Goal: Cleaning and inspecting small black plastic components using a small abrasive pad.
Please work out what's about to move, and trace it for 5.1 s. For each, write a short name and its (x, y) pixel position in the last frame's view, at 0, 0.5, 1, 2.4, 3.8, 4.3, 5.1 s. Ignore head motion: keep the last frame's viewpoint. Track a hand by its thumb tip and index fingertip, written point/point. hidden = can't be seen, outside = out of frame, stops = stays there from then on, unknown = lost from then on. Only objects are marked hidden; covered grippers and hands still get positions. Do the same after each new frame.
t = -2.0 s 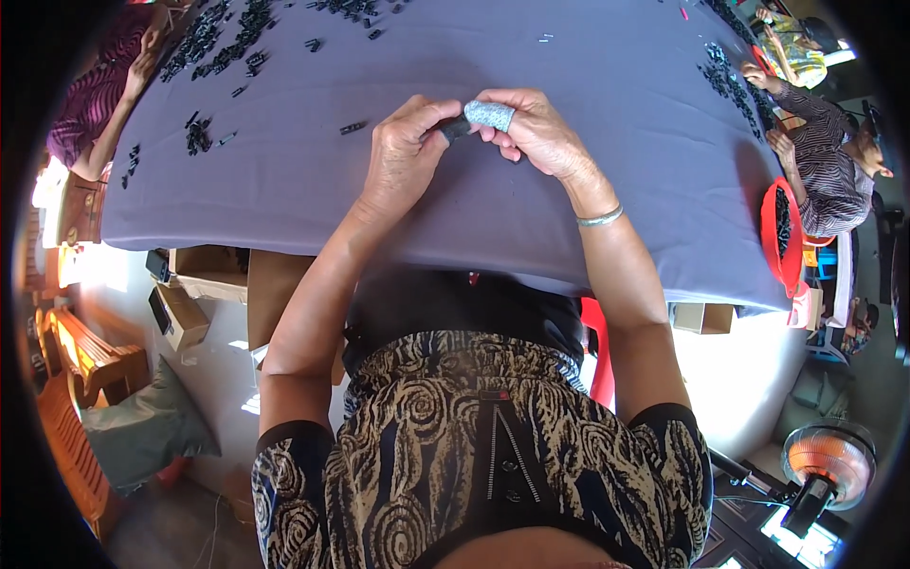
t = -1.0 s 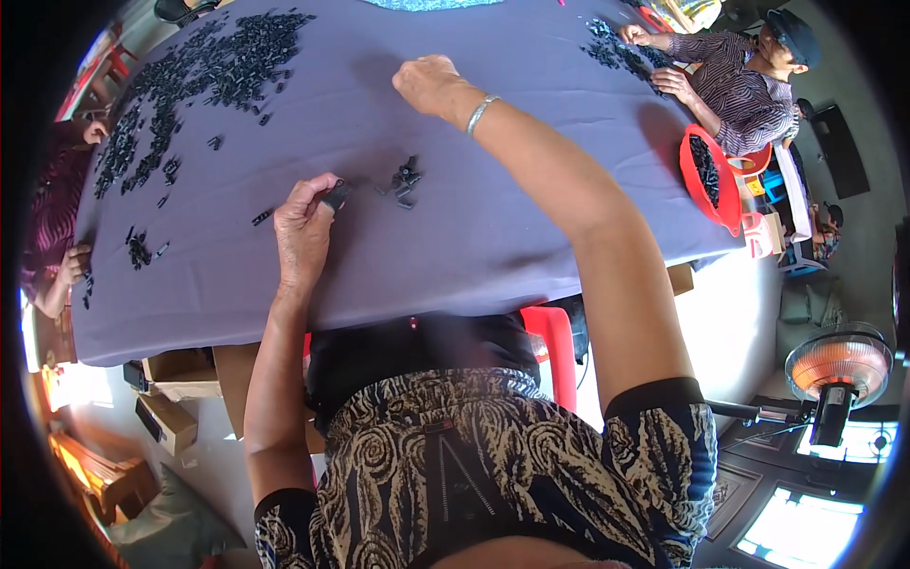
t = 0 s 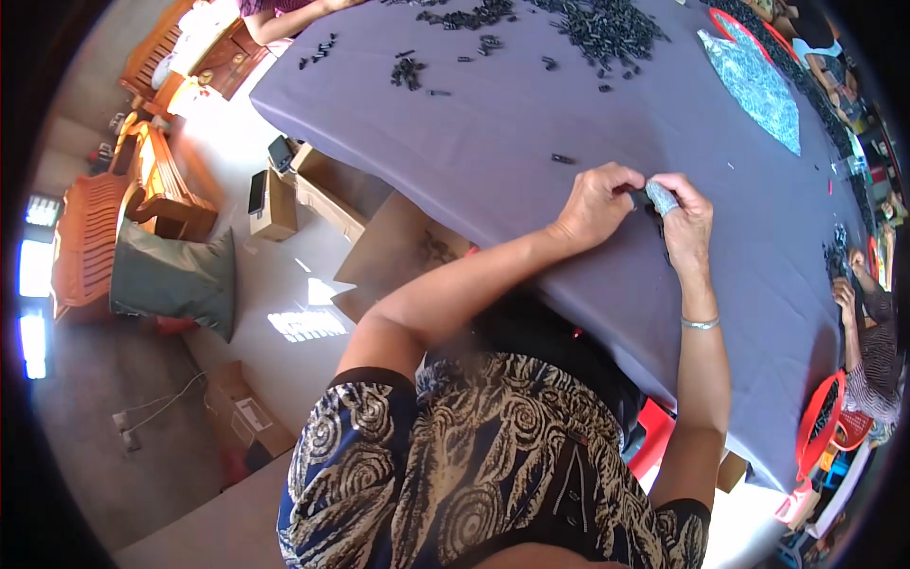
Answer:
small black plastic component: (638, 189) (645, 188) (641, 185) (646, 179) (629, 170) stops
left hand: (625, 197)/(637, 183) (621, 194)/(639, 184) (616, 190)/(639, 178) (630, 191)/(643, 180) (610, 179)/(628, 162) stops
right hand: (654, 191)/(652, 185) (655, 194)/(654, 188) (655, 196)/(652, 183) (657, 182)/(655, 171) (683, 194)/(677, 185) (697, 222)/(694, 218) (704, 204)/(696, 195)

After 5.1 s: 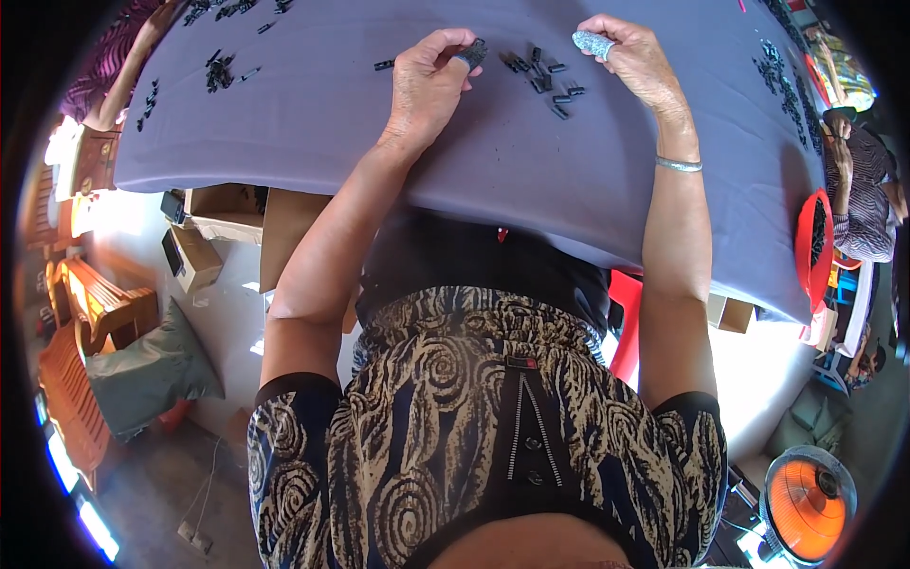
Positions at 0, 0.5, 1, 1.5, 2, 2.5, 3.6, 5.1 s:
small black plastic component: (481, 43) (486, 46) (488, 44) (510, 52) (509, 51) (507, 62) (519, 61) hidden
left hand: (461, 63)/(476, 37) (466, 65)/(482, 41) (469, 64)/(486, 42) (492, 68)/(507, 47) (488, 71)/(505, 46) (501, 69)/(515, 67) (520, 74)/(527, 51) (422, 42)/(437, 24)
right hand: (591, 44)/(577, 38) (554, 62)/(535, 53) (553, 68)/(541, 59) (529, 42)/(516, 33) (528, 50)/(513, 38) (529, 57)/(512, 48) (536, 43)/(511, 70) (585, 88)/(587, 81)

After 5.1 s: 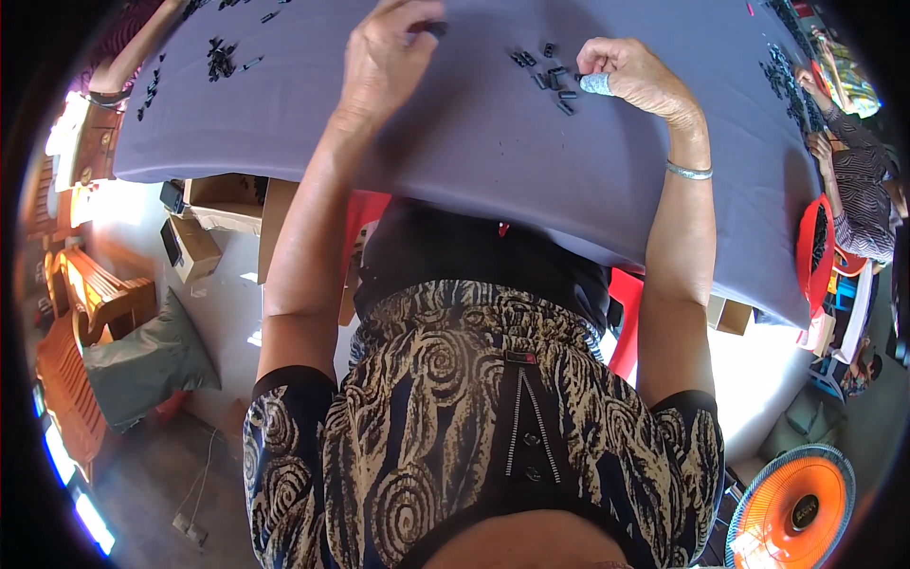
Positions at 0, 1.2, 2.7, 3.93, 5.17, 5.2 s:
small black plastic component: hidden hidden outside outside (548, 30) (549, 30)
left hand: (427, 35)/(442, 17) (491, 64)/(510, 43) (485, 31)/(485, 20) (523, 127)/(541, 110) (535, 49)/(543, 35) (535, 49)/(543, 36)
right hand: (590, 85)/(591, 78) outside (511, 29)/(500, 17) outside (560, 35)/(560, 24) (560, 36)/(560, 26)

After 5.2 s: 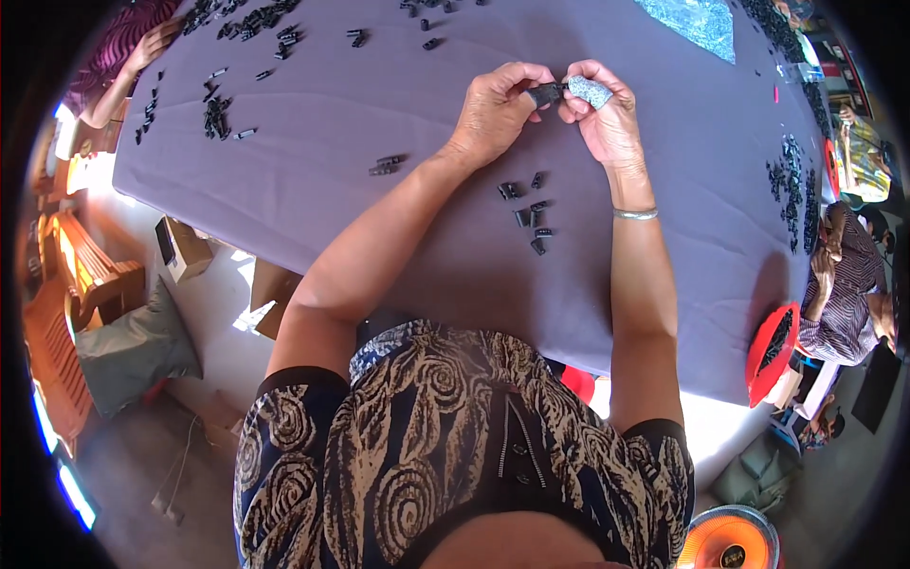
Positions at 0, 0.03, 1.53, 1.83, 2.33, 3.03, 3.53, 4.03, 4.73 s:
small black plastic component: (560, 88) (561, 89) (547, 94) (553, 80) (542, 99) (548, 93) (542, 79) (554, 96) (492, 46)
left hand: (543, 95)/(553, 82) (543, 96)/(553, 82) (526, 100)/(541, 92) (528, 89)/(539, 78) (532, 105)/(542, 85) (546, 102)/(556, 86) (527, 90)/(539, 77) (541, 100)/(551, 91) (452, 70)/(487, 41)
right hand: (570, 85)/(572, 74) (570, 86)/(572, 75) (560, 87)/(556, 85) (568, 77)/(553, 89) (556, 91)/(559, 120) (559, 85)/(555, 106) (761, 112)/(749, 107) (814, 218)/(789, 180) (735, 138)/(731, 144)

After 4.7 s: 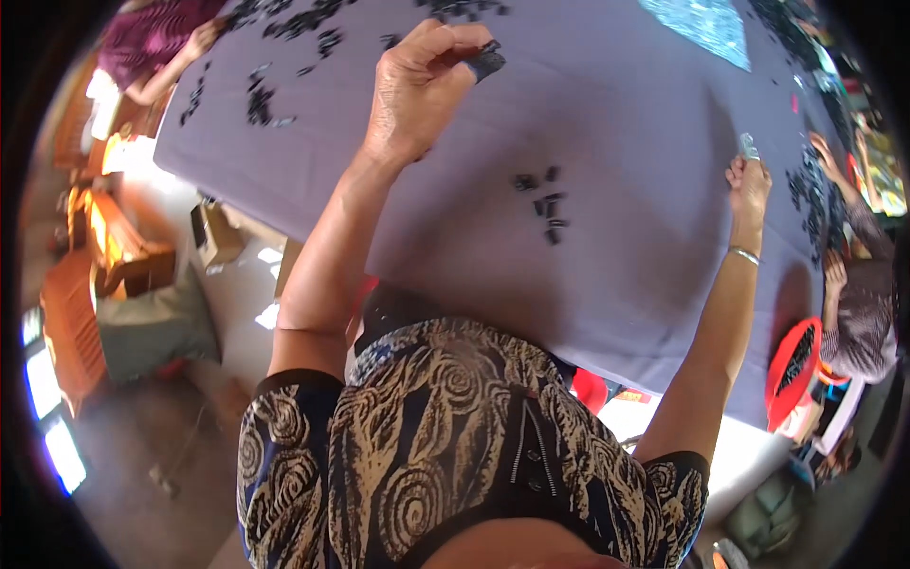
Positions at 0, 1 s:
left hand: (459, 70)/(488, 44) (429, 119)/(450, 68)

